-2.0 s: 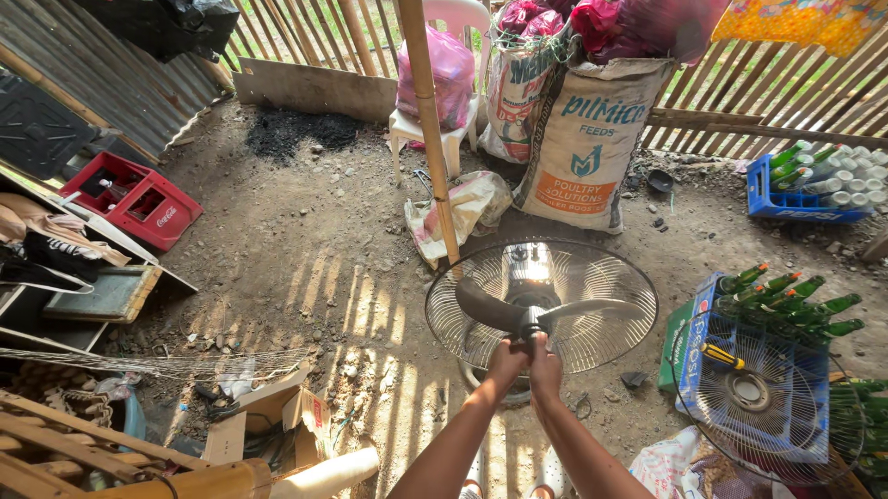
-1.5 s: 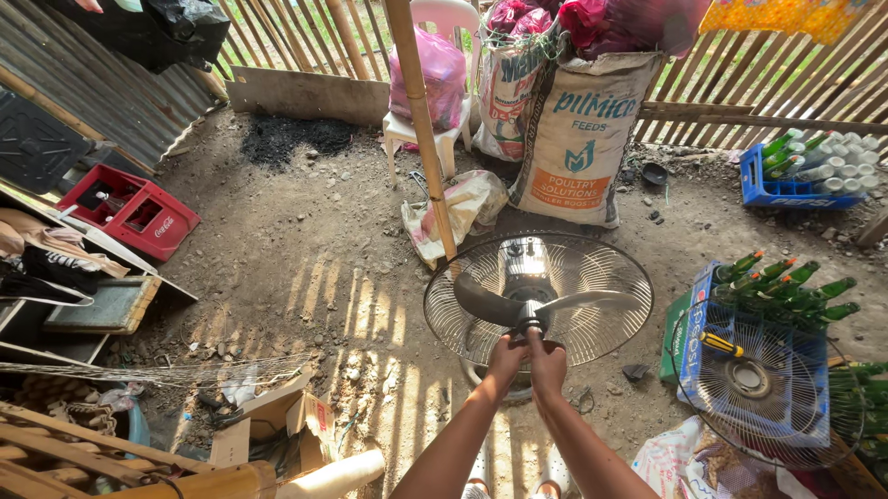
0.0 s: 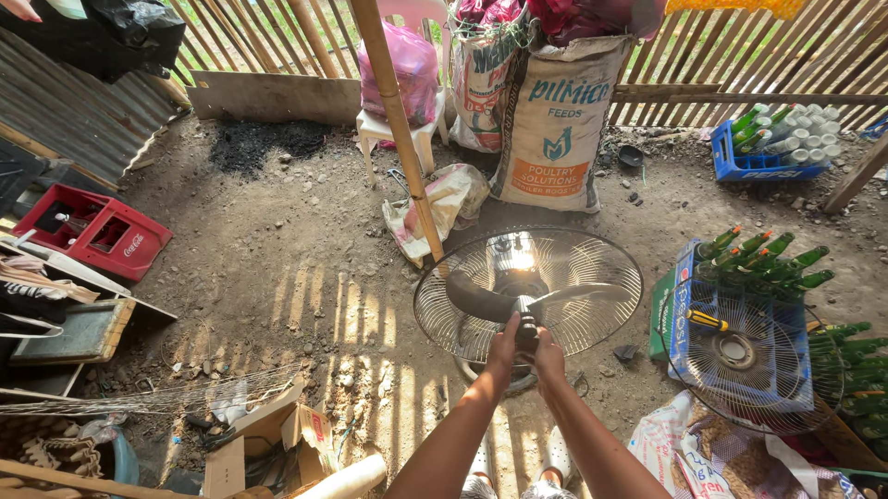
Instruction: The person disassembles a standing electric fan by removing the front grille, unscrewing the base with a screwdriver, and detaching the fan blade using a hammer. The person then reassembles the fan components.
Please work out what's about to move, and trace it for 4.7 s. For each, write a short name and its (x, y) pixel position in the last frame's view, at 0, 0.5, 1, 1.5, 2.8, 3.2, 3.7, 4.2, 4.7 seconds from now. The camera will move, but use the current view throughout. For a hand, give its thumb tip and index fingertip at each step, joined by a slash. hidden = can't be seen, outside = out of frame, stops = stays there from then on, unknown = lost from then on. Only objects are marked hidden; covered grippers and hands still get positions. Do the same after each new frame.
small black blade cap nut: (527, 333) (532, 329) (534, 324) (535, 322) (515, 311) (623, 235) (567, 333) (583, 341) (719, 354)
left hand: (514, 316)/(532, 329) (513, 312)/(528, 326) (514, 307)/(535, 326) (514, 309)/(536, 324) (516, 314)/(541, 313) (519, 271)/(546, 281) (536, 296)/(567, 305) (540, 341)/(566, 350) (676, 346)/(687, 354)
right hand: (540, 324)/(525, 337) (548, 335)/(530, 348) (534, 327)/(532, 335) (534, 325)/(540, 335) (496, 323)/(524, 296) (589, 246)/(628, 237) (562, 342)/(581, 321) (579, 364)/(594, 337) (709, 367)/(724, 352)

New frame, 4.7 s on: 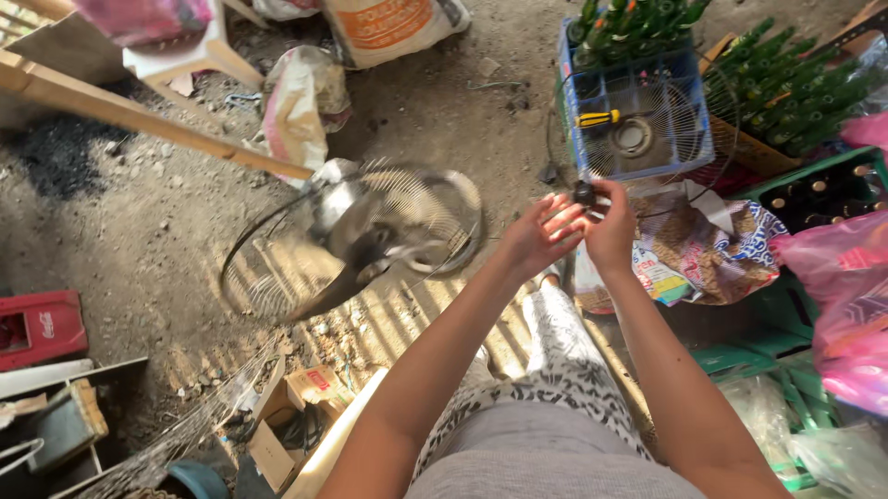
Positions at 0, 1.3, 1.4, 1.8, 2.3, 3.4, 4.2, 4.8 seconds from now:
dark three-blade fan propeller: (369, 254) (369, 254) (369, 254) (369, 254) (382, 251) (378, 253) (389, 258) (394, 249)
small black blade cap nut: (586, 194) (631, 138) stops
left hand: (547, 200)/(564, 197) (541, 232)/(544, 231) (515, 241)/(519, 239) (407, 279)/(411, 269) (379, 273)/(370, 233) (406, 270)/(390, 241) (407, 271)/(399, 256) (414, 275)/(401, 268)
right hand: (584, 207)/(593, 185) (555, 213)/(555, 206) (531, 214)/(530, 206) (427, 258)/(426, 246) (389, 275)/(399, 251) (392, 281)/(376, 246) (410, 280)/(396, 250) (399, 278)/(402, 278)

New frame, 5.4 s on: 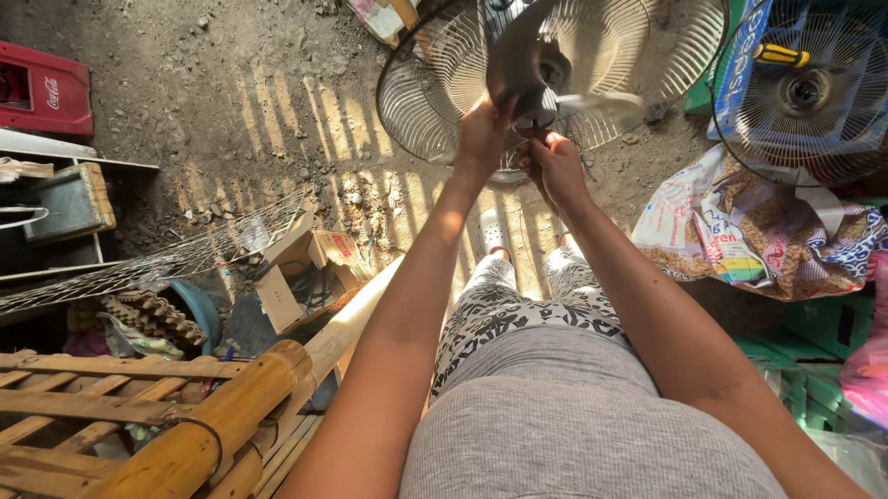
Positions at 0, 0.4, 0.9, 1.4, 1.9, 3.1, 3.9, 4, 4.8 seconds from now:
dark three-blade fan propeller: (533, 108) (531, 107) (537, 107) (530, 73) outside (521, 9) (523, 121) (533, 122) hidden
left hand: (514, 97)/(508, 107) (507, 103)/(498, 132) (527, 91)/(523, 87) (509, 50)/(508, 47) outside (468, 2)/(479, 6) (535, 150)/(519, 108) (538, 149)/(521, 109) (488, 314)/(456, 320)
right hand: (531, 141)/(519, 134) (531, 134)/(515, 138) (526, 129)/(520, 138) (526, 145)/(536, 130) (500, 43)/(515, 19) (504, 45)/(518, 16) (513, 148)/(515, 134) (523, 147)/(523, 140) (473, 302)/(451, 286)

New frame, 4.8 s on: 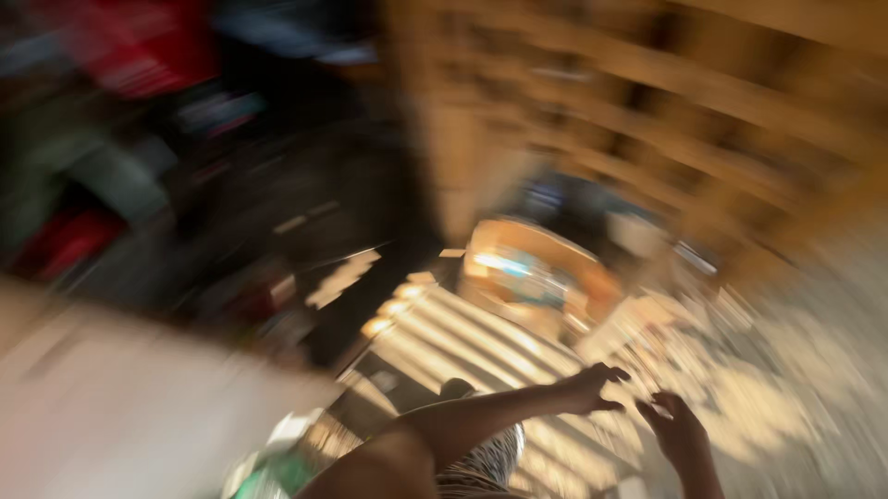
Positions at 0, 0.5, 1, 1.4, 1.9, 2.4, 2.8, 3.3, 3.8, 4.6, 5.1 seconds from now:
left hand: (621, 404)/(630, 373) (440, 286)/(434, 269) (393, 204)/(393, 205) (353, 152)/(336, 133) (333, 97)/(315, 68) (290, 48)/(274, 27) outside outside outside (179, 7)/(179, 13) (174, 2)/(167, 4)
right hand: (635, 398)/(653, 389) (457, 293)/(464, 279) (414, 205)/(420, 198) (370, 128)/(370, 112) (319, 83)/(311, 39) (287, 29)/(284, 6) outside outside outside (189, 4)/(167, 0) outside

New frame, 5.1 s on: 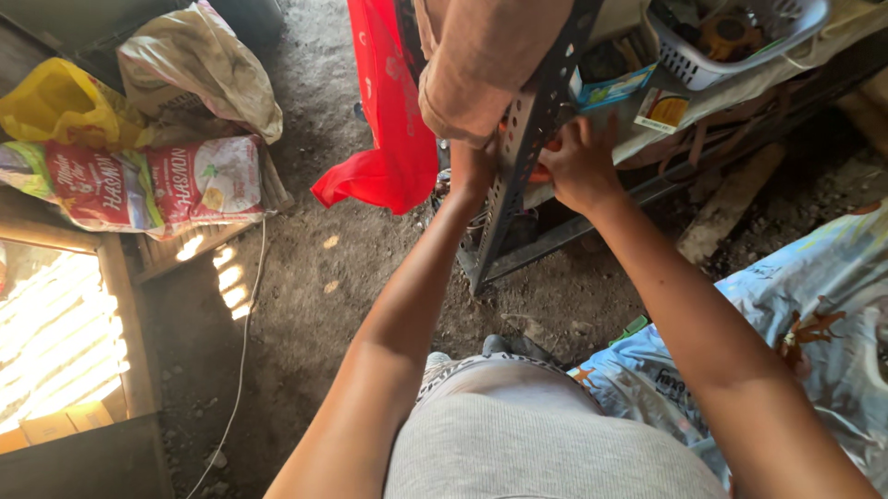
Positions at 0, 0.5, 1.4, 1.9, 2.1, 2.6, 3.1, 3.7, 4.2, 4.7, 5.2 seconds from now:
orange claw hammer: (545, 155) (598, 172) (334, 297) (38, 305) (27, 281) outside outside outside outside outside outside
left hand: (498, 132)/(493, 116) (501, 110)/(492, 90) (420, 314)/(430, 295) (105, 297)/(100, 284) (56, 272)/(65, 262) outside outside outside outside outside outside
right hand: (546, 176)/(538, 163) (626, 202)/(642, 197) (370, 307)/(382, 277) (121, 327)/(116, 288) (137, 309)/(132, 299) (22, 282)/(25, 280) outside outside outside outside outside

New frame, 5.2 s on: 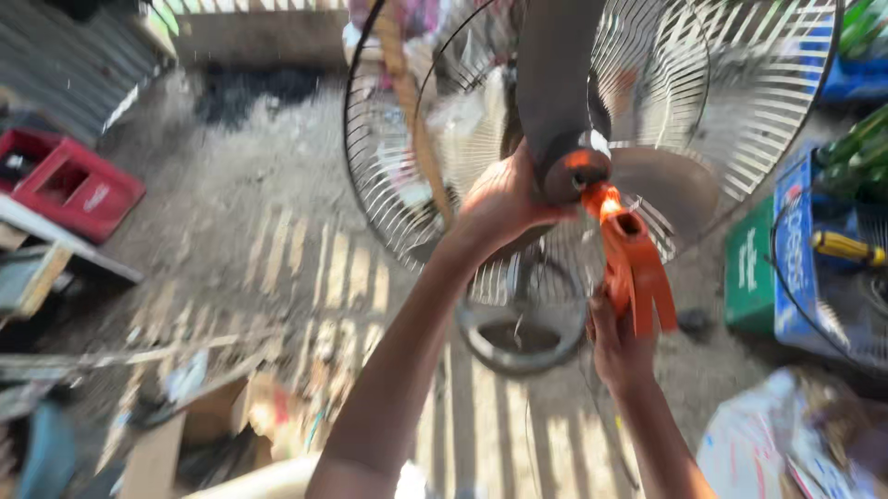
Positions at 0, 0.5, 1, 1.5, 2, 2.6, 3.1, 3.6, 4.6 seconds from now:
dark three-blade fan propeller: (573, 169) (578, 190) (583, 166) (581, 147) (576, 129) (581, 127) (592, 102) (559, 265) (652, 258)
orange claw hammer: (629, 270) (646, 276) (669, 308) (657, 266) (669, 252) (658, 236) (802, 316) (604, 338) (670, 411)
left hand: (576, 221)/(540, 126) (575, 245)/(572, 143) (577, 235)/(573, 129) (580, 210)/(571, 105) (578, 191)/(569, 85) (583, 184)/(568, 79) (590, 184)/(560, 64) (610, 322)/(576, 253) (678, 326)/(668, 294)
right hand: (595, 294)/(598, 292) (621, 313)/(640, 290) (625, 320)/(656, 279) (619, 295)/(629, 258) (633, 287)/(629, 262) (637, 267)/(634, 248) (744, 345)/(719, 324) (584, 353)/(582, 348) (658, 412)/(653, 392)

